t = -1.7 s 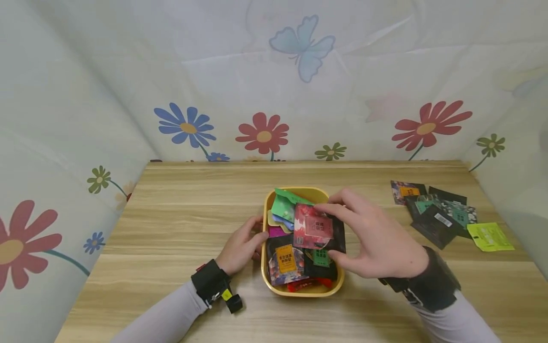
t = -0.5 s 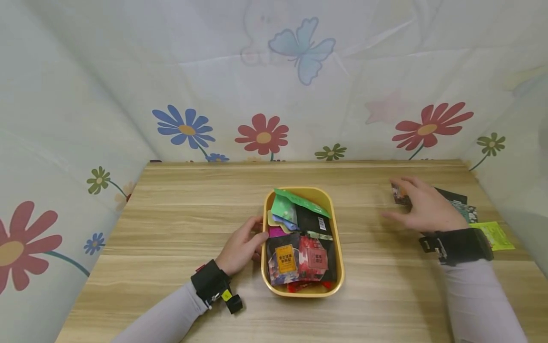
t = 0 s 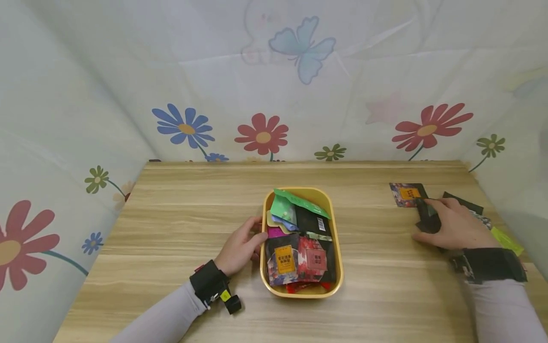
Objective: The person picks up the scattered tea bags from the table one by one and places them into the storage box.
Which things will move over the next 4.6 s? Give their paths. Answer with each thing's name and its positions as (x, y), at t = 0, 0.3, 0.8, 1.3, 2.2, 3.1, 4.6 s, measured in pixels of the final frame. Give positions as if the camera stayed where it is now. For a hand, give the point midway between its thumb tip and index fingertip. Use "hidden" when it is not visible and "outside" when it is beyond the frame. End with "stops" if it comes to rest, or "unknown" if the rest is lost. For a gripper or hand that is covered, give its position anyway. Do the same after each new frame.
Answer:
black tea bag with barcode: (429, 224) (432, 227) (429, 233) (417, 230) (393, 219) (320, 268) (327, 270)
floral tea bag with teal label: (426, 210) (431, 210) (423, 210) (414, 206) (425, 207) (425, 207) (415, 204)
floral tea bag with teal label: (483, 220) hidden hidden hidden (466, 234) stops
right hand: (418, 216) (431, 221) (425, 220) (411, 217) (377, 211) (306, 260) (412, 197)

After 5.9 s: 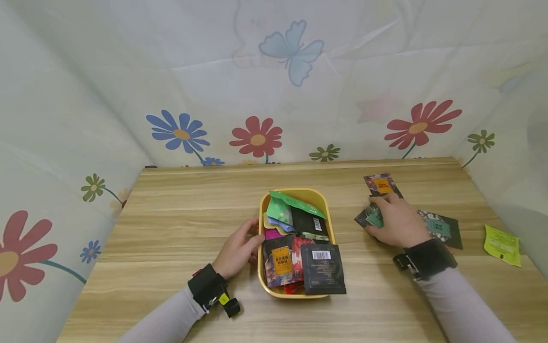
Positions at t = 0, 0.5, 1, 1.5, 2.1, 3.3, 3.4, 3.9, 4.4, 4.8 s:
floral tea bag with teal label: (372, 217) (366, 219) (360, 213) (323, 209) (307, 226) stops
right hand: (369, 212) (362, 213) (354, 208) (317, 203) (292, 211) (379, 187) stops

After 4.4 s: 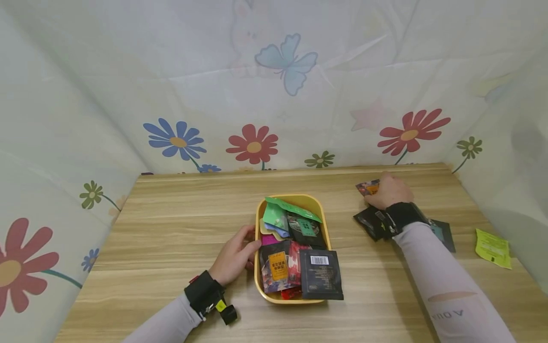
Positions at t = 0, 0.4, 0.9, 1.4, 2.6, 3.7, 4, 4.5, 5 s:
floral tea bag with orange label: (372, 189) (370, 186) (362, 177) (305, 203) (308, 233) stops
black tea bag with barcode: (371, 222) (371, 222) (371, 222) (371, 222) (371, 222) (367, 230) (366, 225) (343, 212) (299, 219)
right hand: (375, 190) (373, 190) (360, 180) (301, 201) (352, 224) (371, 224) (370, 221) (340, 210) (292, 218)

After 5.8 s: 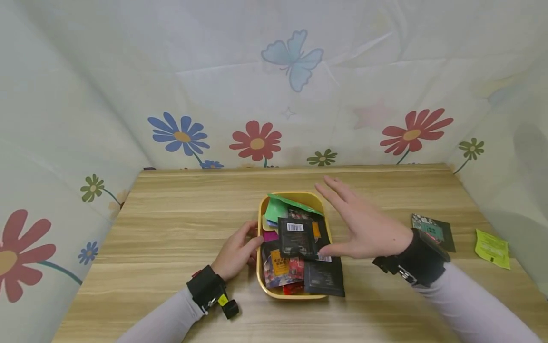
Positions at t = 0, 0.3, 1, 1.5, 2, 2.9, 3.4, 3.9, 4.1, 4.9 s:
floral tea bag with teal label: (434, 232) (434, 232) (429, 229) (426, 224) (423, 223) (349, 191) (291, 206) (290, 228) stops
lime green tea bag: (492, 249) (492, 249) (492, 249) (492, 249) (492, 249) (492, 249) (492, 249) (492, 249) (492, 249) (483, 242)
right hand: (322, 216) (376, 220) (424, 228) (424, 221) (427, 218) (347, 190) (285, 203) (315, 204) (353, 200) (469, 231)

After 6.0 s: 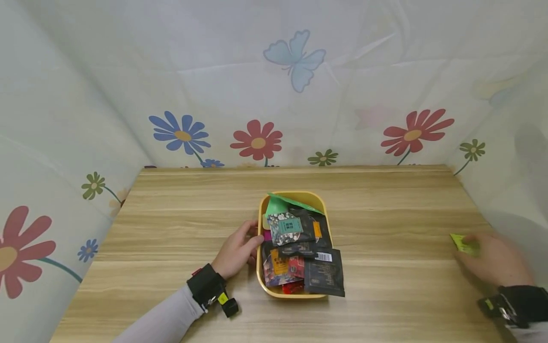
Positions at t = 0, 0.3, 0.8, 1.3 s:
lime green tea bag: (464, 243) (442, 237) (404, 223) (353, 202)
right hand: (462, 243) (441, 233) (407, 224) (356, 201)

